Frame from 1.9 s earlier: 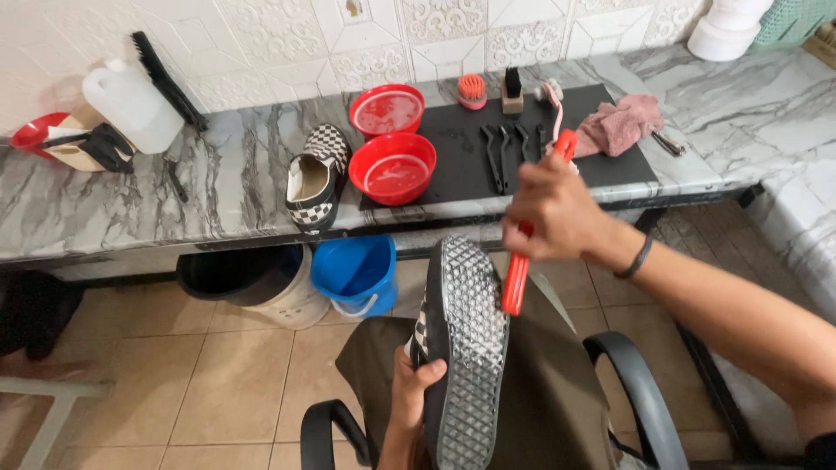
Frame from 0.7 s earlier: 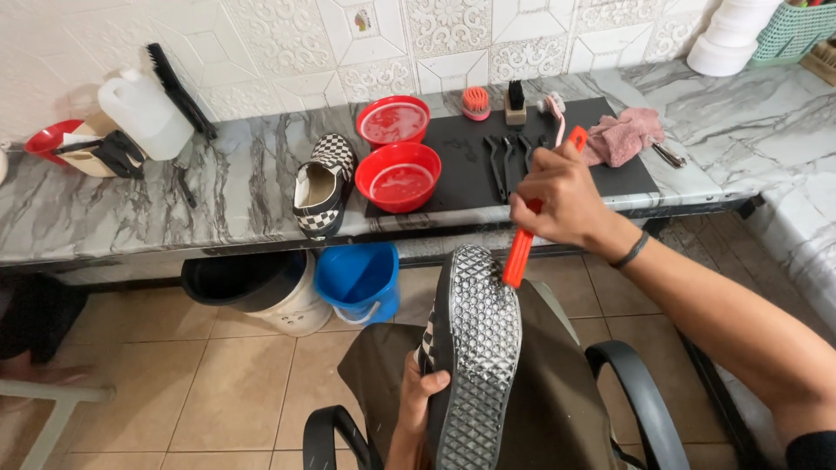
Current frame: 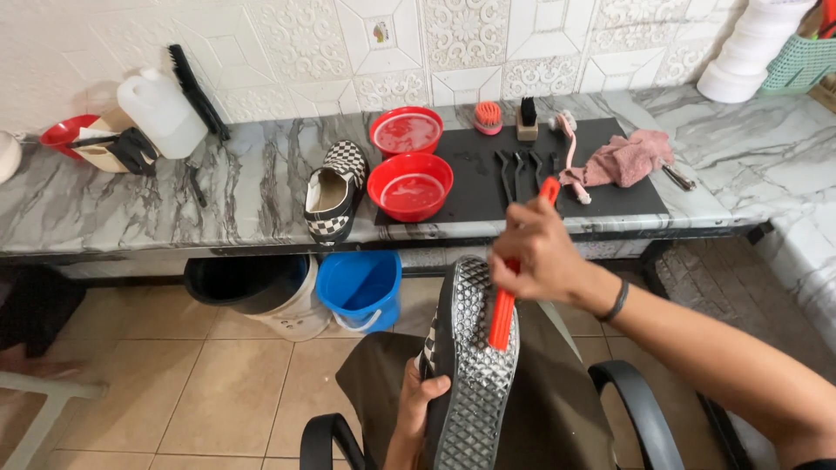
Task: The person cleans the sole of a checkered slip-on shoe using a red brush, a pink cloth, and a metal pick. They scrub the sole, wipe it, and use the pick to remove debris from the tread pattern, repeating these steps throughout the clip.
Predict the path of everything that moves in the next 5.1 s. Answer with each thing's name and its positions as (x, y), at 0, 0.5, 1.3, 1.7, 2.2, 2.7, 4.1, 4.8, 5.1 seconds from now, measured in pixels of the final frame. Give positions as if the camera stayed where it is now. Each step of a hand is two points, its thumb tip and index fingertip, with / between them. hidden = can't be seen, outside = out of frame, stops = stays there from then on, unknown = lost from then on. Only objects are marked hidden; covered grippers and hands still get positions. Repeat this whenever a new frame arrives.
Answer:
checkered slip-on shoe: (472, 362) (453, 352) (432, 328) (417, 340) (428, 345) (429, 348) (445, 357) stops
red long-handled brush: (515, 266) (512, 184) (438, 131) (427, 122) (438, 180) (490, 197) (456, 243) (468, 244) (470, 243)
left hand: (449, 378)/(454, 368) (422, 377)/(431, 349) (416, 364)/(399, 354) (426, 379)/(402, 378) (430, 359)/(427, 361) (417, 349)/(421, 346) (430, 354)/(425, 358) (432, 356)/(436, 359) (425, 356)/(422, 357)
right hand: (493, 256)/(520, 274) (485, 172)/(514, 193) (444, 136)/(439, 129) (437, 128)/(431, 120) (464, 181)/(445, 183) (498, 208)/(489, 198) (439, 245)/(464, 244) (454, 245)/(478, 245) (457, 237)/(480, 244)

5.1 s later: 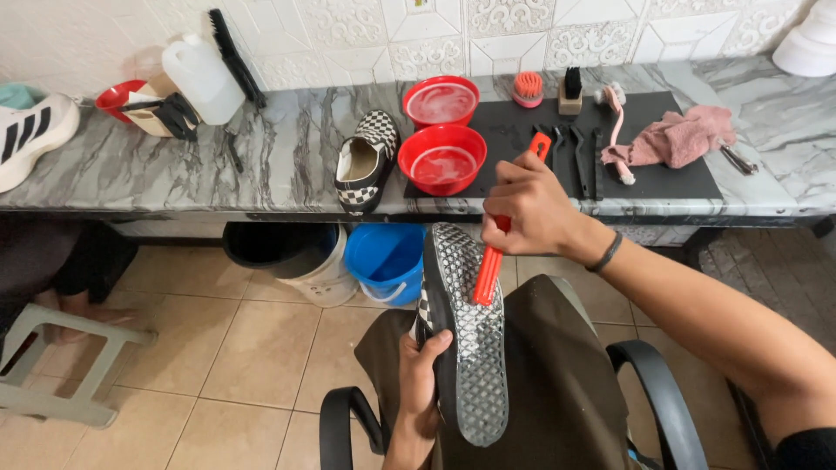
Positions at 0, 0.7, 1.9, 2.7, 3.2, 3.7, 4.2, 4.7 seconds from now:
checkered slip-on shoe: (465, 334) (458, 332) (451, 327) (436, 315) (431, 320) (456, 321) (408, 302) (448, 325)
red long-handled brush: (504, 222) (505, 253) (516, 239) (565, 141) (523, 166) stops
pink cloth: (681, 137) (681, 137) (681, 137) (681, 137) (680, 131) (775, 105) (448, 316) (515, 309)
left hand: (450, 334)/(447, 334) (444, 333)/(442, 338) (436, 334)/(436, 333) (432, 336)/(413, 343) (428, 338)/(405, 351) (449, 331)/(443, 333) (436, 333)/(436, 321) (451, 342)/(451, 350)
right hand: (490, 214)/(514, 223) (488, 251)/(512, 255) (499, 231)/(523, 242) (571, 143)/(573, 144) (627, 132)/(683, 97) (817, 122)/(831, 103) (459, 348)/(446, 299) (529, 320)/(521, 318)

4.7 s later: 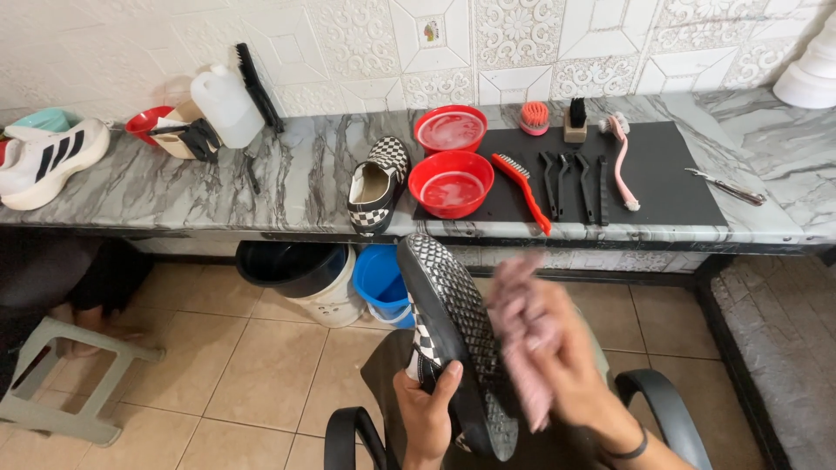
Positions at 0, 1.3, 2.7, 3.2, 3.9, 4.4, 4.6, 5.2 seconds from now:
checkered slip-on shoe: (455, 345) (499, 377) (488, 366) (474, 356) (448, 346) (474, 355) stops
pink cloth: (521, 329) (526, 298) (521, 297) (525, 283) (533, 300) (509, 287) (481, 300) (510, 293)
left hand: (457, 361)/(458, 370) (499, 395)/(485, 405) (500, 382)/(486, 401) (474, 370)/(463, 382) (439, 360)/(438, 371) (456, 358)/(444, 375) (459, 361)/(439, 383) (460, 378)/(437, 385)
right hand: (534, 340)/(527, 338) (521, 283)/(505, 259) (518, 304)/(508, 277) (578, 278)/(526, 248) (558, 315)/(544, 270) (512, 285)/(516, 273) (490, 341)/(478, 318) (518, 299)/(509, 272)

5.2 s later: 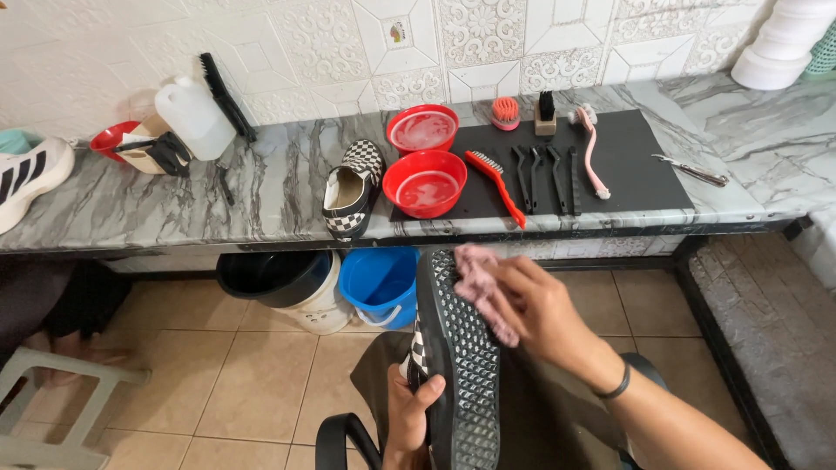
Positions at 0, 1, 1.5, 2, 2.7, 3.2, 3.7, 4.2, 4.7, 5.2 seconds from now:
checkered slip-on shoe: (456, 359) (446, 341) (431, 336) (416, 331) (491, 350) (497, 348) (496, 349) (495, 349) (487, 346) (487, 349)
pink cloth: (482, 290) (650, 163) stops
small black detail brush: (533, 178) (533, 178) (472, 116) (436, 150) (560, 249) (563, 261) (573, 252) (547, 266) (563, 248) (539, 268)
left hand: (441, 377)/(420, 387) (447, 379)/(452, 372) unknown
right hand: (490, 295)/(479, 270) (553, 161)/(566, 170) (496, 125)/(501, 128) (468, 155)/(449, 149) (563, 243)/(574, 247) (544, 269)/(573, 265) (552, 260)/(586, 260) (531, 272)/(563, 266) (543, 257)/(569, 256) (525, 272)/(554, 270)

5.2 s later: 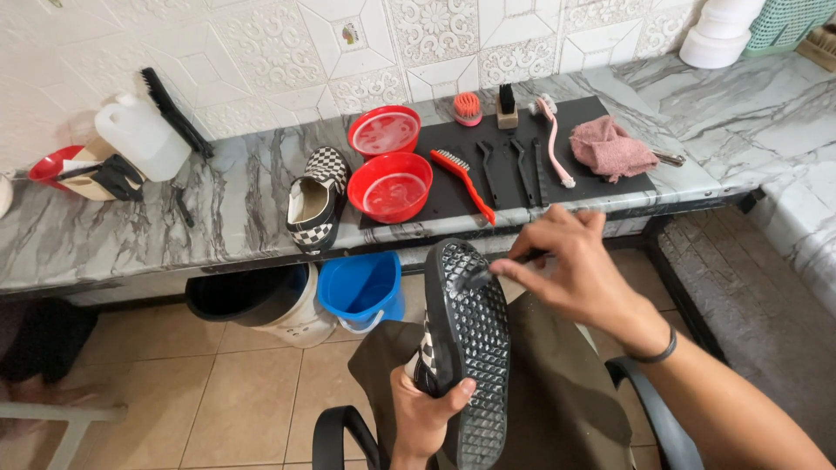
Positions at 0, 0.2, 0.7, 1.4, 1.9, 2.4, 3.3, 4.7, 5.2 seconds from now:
checkered slip-on shoe: (465, 350) (467, 350) (472, 353) (464, 350) (450, 339) (443, 337) (453, 338) (440, 344) (444, 345)
small black detail brush: (507, 266) (495, 282) (495, 273) (503, 300) (496, 320) (493, 325) (502, 311) (545, 280) (570, 307)
left hand: (476, 374)/(460, 384) (476, 370)/(460, 380) (475, 371)/(464, 377) (472, 365)/(460, 375) (463, 360)/(453, 361) (458, 361)/(450, 361) (465, 363)/(450, 377) (440, 372)/(417, 386) (432, 372)/(428, 353)
right hand: (495, 270)/(523, 265) (487, 280)/(514, 273) (479, 289)/(510, 276) (489, 302)/(519, 293) (486, 319)/(514, 309) (482, 325)/(508, 319) (495, 309)/(518, 303) (538, 273)/(569, 291) (564, 310)/(572, 324)

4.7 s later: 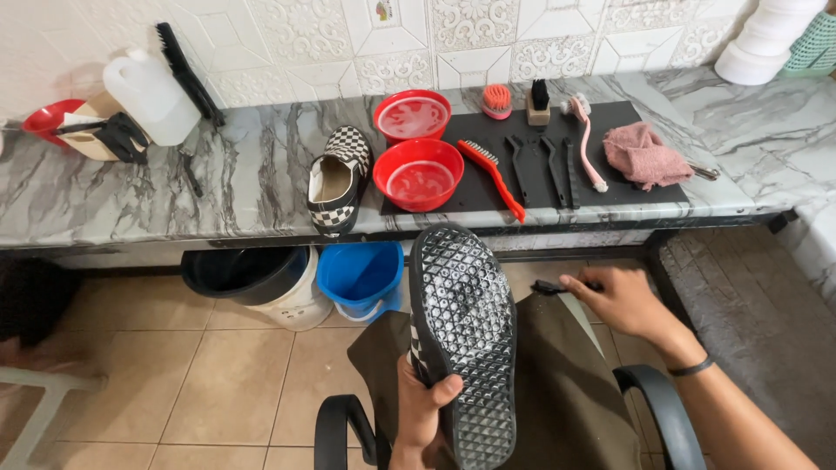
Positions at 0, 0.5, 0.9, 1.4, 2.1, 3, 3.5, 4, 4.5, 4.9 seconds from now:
checkered slip-on shoe: (464, 342) (466, 344) (449, 341) (428, 332) (430, 324) (448, 344) (455, 345) (463, 344) (465, 348) (466, 339)
small black detail brush: (570, 286) (581, 314) (622, 277) (576, 291) (435, 114) (499, 181) (523, 241) (519, 282) (507, 274) (509, 267)
left hand: (464, 372)/(436, 384) (454, 371)/(447, 350) (440, 366)/(431, 338) (422, 349)/(420, 309) (431, 345)/(412, 354) (438, 356)/(427, 357) (447, 359)/(439, 362) (454, 359)/(441, 364) (464, 360)/(449, 369) (469, 358)/(461, 354)
right hand: (563, 278)/(592, 299) (575, 317)/(581, 331) (601, 289)/(598, 293) (595, 299)/(573, 292) (460, 125)/(445, 108) (533, 166)/(519, 167) (509, 283)/(531, 258) (509, 303)/(529, 276) (497, 283)/(517, 269) (500, 276)/(518, 262)

